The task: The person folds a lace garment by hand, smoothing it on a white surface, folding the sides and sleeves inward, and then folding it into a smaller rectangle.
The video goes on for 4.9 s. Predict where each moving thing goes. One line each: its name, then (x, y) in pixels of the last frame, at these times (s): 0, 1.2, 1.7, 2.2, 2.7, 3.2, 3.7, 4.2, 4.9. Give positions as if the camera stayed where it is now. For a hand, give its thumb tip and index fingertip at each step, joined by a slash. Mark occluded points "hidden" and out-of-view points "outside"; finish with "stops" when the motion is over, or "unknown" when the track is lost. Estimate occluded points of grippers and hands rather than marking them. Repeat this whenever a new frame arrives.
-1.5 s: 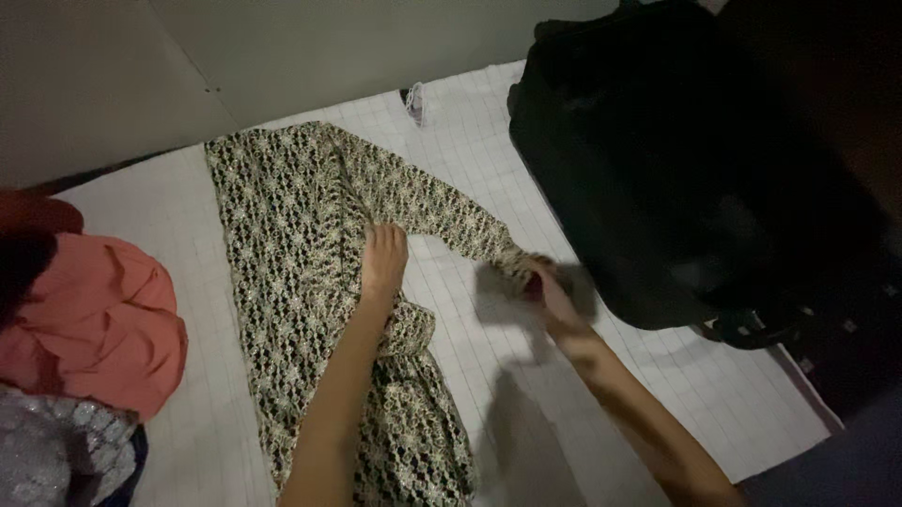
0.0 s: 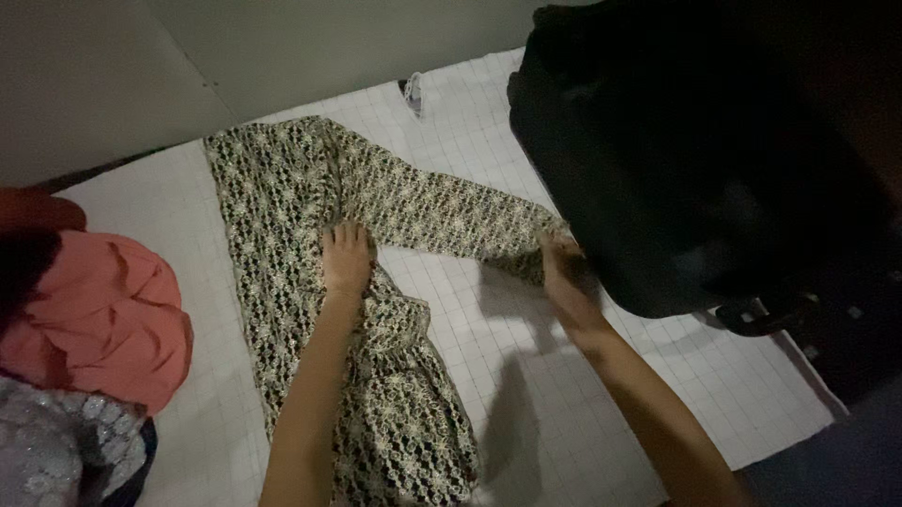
black and gold lace garment: (317, 289) (330, 303) (328, 308) (335, 302) (325, 308) (316, 309) (332, 308) (329, 319) (331, 318)
left hand: (364, 249)/(356, 225) (403, 331)/(361, 301) (400, 330)/(389, 300) (335, 286)/(337, 281) (350, 310)/(333, 312) (302, 306)/(315, 302) (394, 254)/(397, 243) (481, 245)/(466, 226) (499, 258)/(493, 228)
right hand: (591, 257)/(579, 246) (584, 156)/(589, 140) (560, 157)/(552, 148) (532, 188)/(514, 183) (510, 208)/(498, 199) (511, 211)/(499, 205) (510, 222)/(496, 218) (491, 243)/(478, 250) (510, 249)/(496, 257)

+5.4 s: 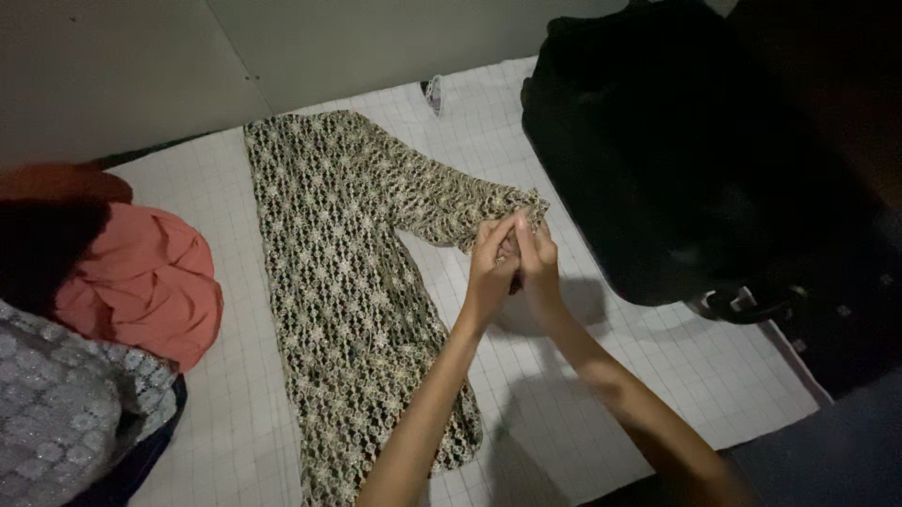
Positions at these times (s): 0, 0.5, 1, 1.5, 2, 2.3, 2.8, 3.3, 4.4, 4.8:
black and gold lace garment: (352, 282) (356, 281) (347, 272) (337, 260) (322, 245) (317, 250) (333, 246) (333, 259) (343, 277) (340, 277)
left hand: (515, 253)/(525, 210) (460, 234)/(456, 218) (416, 227)/(404, 217) (411, 175)/(428, 140) (405, 120)/(404, 119) (390, 115)/(389, 117) (560, 147)/(553, 111) (600, 145)/(596, 110) (470, 229)/(453, 243) (485, 208)/(474, 193)
right hand: (520, 223)/(515, 235) (577, 135)/(565, 145) (652, 77)/(641, 95) (667, 78)/(655, 91) (669, 87)/(658, 96) (657, 104)/(657, 105) (648, 108)/(663, 71) (617, 132)/(607, 125) (593, 149)/(578, 138) (593, 149)/(581, 136)

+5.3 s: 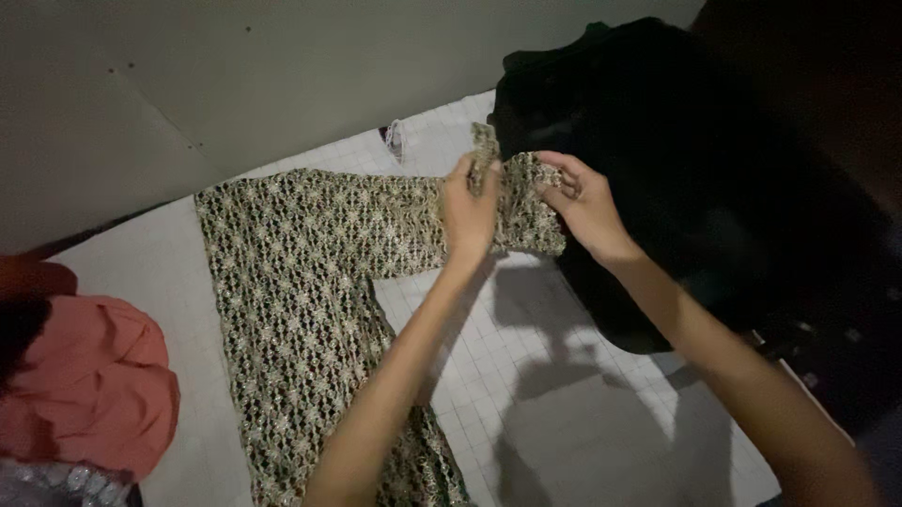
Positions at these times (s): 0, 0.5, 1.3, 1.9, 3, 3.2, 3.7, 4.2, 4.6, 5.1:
black and gold lace garment: (310, 327) (294, 335) (284, 331) (290, 321) (274, 318) (268, 317) (267, 315) (265, 314) (268, 313) (285, 332)
left hand: (496, 161)/(468, 147) (512, 175)/(496, 149) (511, 180)/(523, 139) (429, 250)/(437, 208) (415, 177)/(412, 173) (406, 154)/(405, 154) (416, 174)/(421, 163) (400, 156)/(394, 146) (348, 204)/(312, 197) (377, 236)/(346, 194)
right hand: (539, 188)/(537, 156) (529, 173)/(537, 151) (543, 121)/(541, 147) (563, 113)/(567, 131) (581, 117)/(589, 121) (586, 120)/(592, 123) (585, 119)/(592, 120) (585, 119)/(587, 127) (581, 117)/(583, 129) (472, 87)/(480, 84)

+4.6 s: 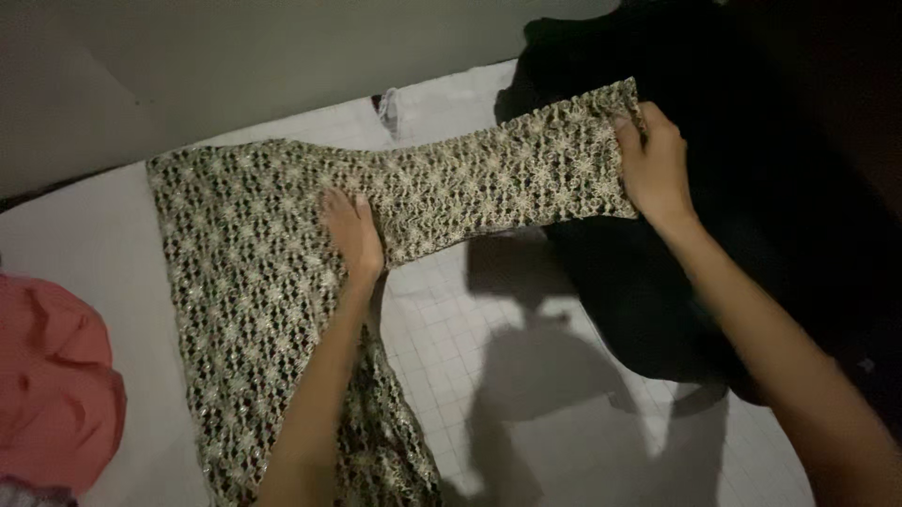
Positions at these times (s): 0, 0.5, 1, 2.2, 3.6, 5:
black and gold lace garment: (279, 313) (299, 337) (330, 331) (305, 327) (306, 335) (310, 334)
left hand: (363, 198)/(325, 189) (397, 239)/(364, 190) (437, 204)/(401, 134) (35, 349)/(53, 313) (71, 399)/(64, 396) (174, 400)/(133, 416)
right hand: (620, 120)/(621, 132) (510, 85)/(517, 81) (423, 123)/(425, 106) (288, 251)/(291, 209) (300, 322)/(290, 257) (319, 316)/(315, 304)

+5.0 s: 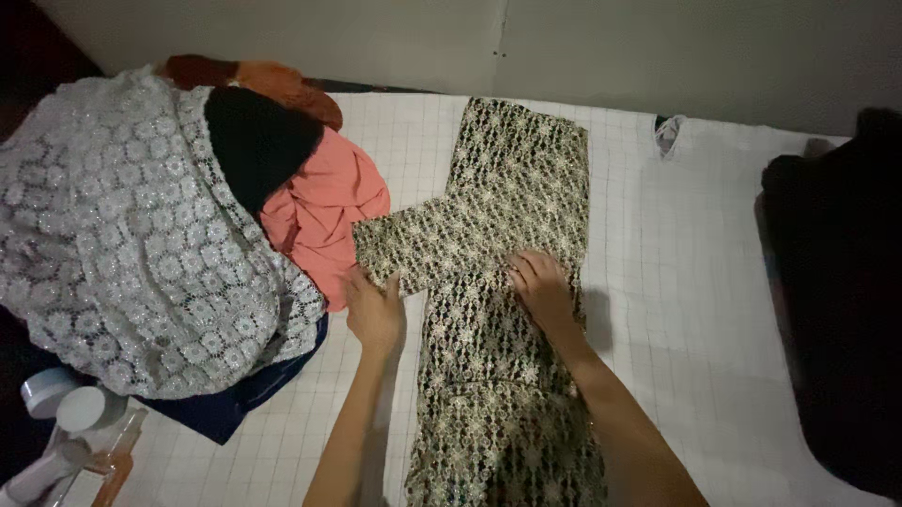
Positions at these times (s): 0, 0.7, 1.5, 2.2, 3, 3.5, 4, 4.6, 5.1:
left hand: (395, 273)/(364, 268) (357, 225)/(350, 224) (395, 279)/(381, 264) (382, 269)/(360, 249) (341, 250)/(334, 244) (356, 241)/(342, 225) (384, 268)/(345, 242) (371, 248)/(362, 234) (367, 225)/(360, 215)
right hand: (513, 271)/(515, 259) (510, 274)/(510, 254) (507, 269)/(508, 247) (509, 273)/(512, 253) (490, 275)/(497, 252) (491, 278)/(486, 250) stops

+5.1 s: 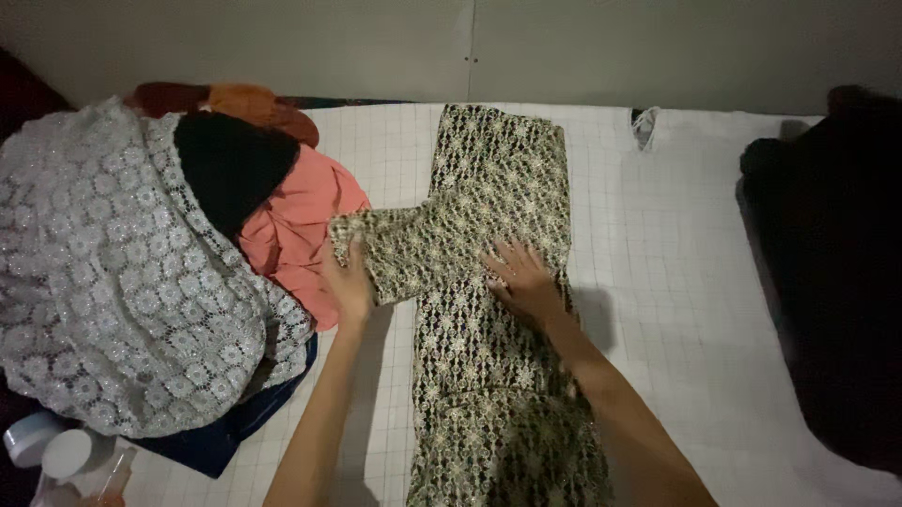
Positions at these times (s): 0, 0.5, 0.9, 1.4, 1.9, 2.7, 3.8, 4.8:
left hand: (355, 237)/(349, 227) (487, 302)/(508, 290) (487, 337)/(525, 320) (441, 346)/(469, 314) (446, 369)/(464, 343) (466, 417)/(471, 380) (465, 391)/(461, 359) (499, 225)/(472, 193)
right hand: (484, 285)/(480, 253) (524, 228)/(501, 241) (516, 306)/(531, 295) (509, 342)/(531, 314) (504, 352)/(530, 334) (507, 422)/(493, 387) (521, 397)/(517, 360) (509, 207)/(524, 176)

